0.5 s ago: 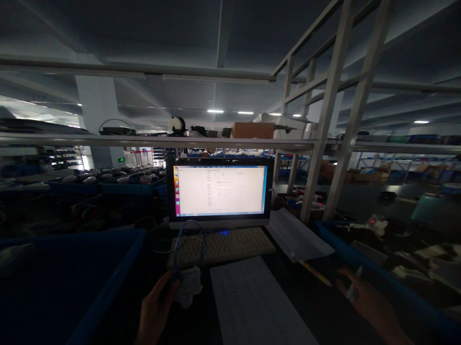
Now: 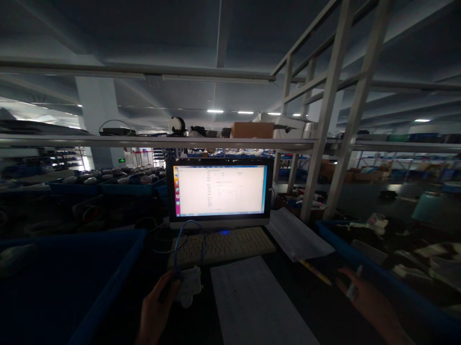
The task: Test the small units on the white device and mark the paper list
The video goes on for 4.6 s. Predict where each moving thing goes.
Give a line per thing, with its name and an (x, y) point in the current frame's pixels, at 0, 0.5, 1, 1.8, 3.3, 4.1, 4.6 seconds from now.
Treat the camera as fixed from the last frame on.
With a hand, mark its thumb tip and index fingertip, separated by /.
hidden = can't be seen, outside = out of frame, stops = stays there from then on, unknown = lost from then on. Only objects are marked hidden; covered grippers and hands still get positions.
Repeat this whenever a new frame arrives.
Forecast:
white pen: (354, 282) (354, 282) (356, 282) (342, 269) (309, 265) (311, 267) (309, 255)
blue cable: (182, 228) (182, 228) (182, 228) (161, 225) (157, 225) stops
left hand: (177, 283)/(174, 274) (177, 283)/(174, 274) (177, 282)/(174, 274) (165, 277)/(161, 272) stops
right hand: (337, 280)/(335, 273) (337, 280)/(335, 272) (335, 279)/(336, 269) (328, 253)/(321, 246) (307, 252)/(304, 259) (309, 251)/(309, 264) (319, 254)/(308, 252)

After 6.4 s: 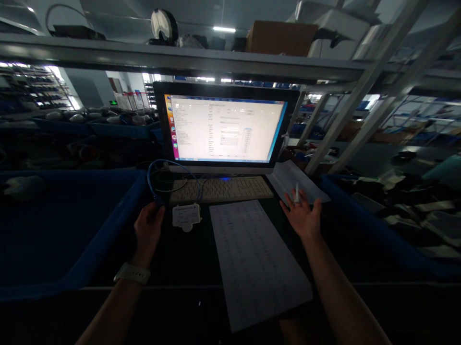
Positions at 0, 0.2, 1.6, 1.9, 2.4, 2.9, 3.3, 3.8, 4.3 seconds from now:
white pen: (297, 194) (297, 185) (300, 191) (298, 192) (299, 193) (290, 202) (296, 201) (293, 205) (257, 189)
right hand: (320, 196)/(300, 191) (321, 196)/(299, 191) (318, 196)/(299, 193) (318, 196)/(299, 191) (314, 195)/(300, 194) (301, 197)/(296, 193) (284, 202)/(286, 198) (281, 202)/(286, 203) (243, 191)/(244, 193)

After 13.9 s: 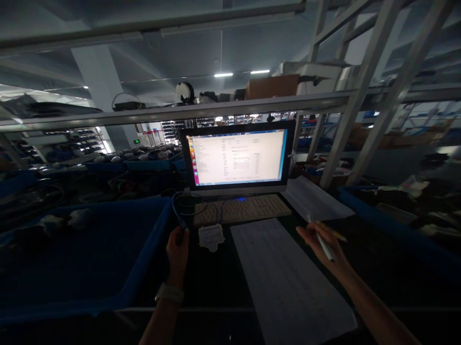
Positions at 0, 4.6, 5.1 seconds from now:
white pen: (321, 240) (302, 289) (299, 285)
right hand: (298, 229)/(308, 239) (283, 263)/(287, 273) (278, 273)/(290, 278)

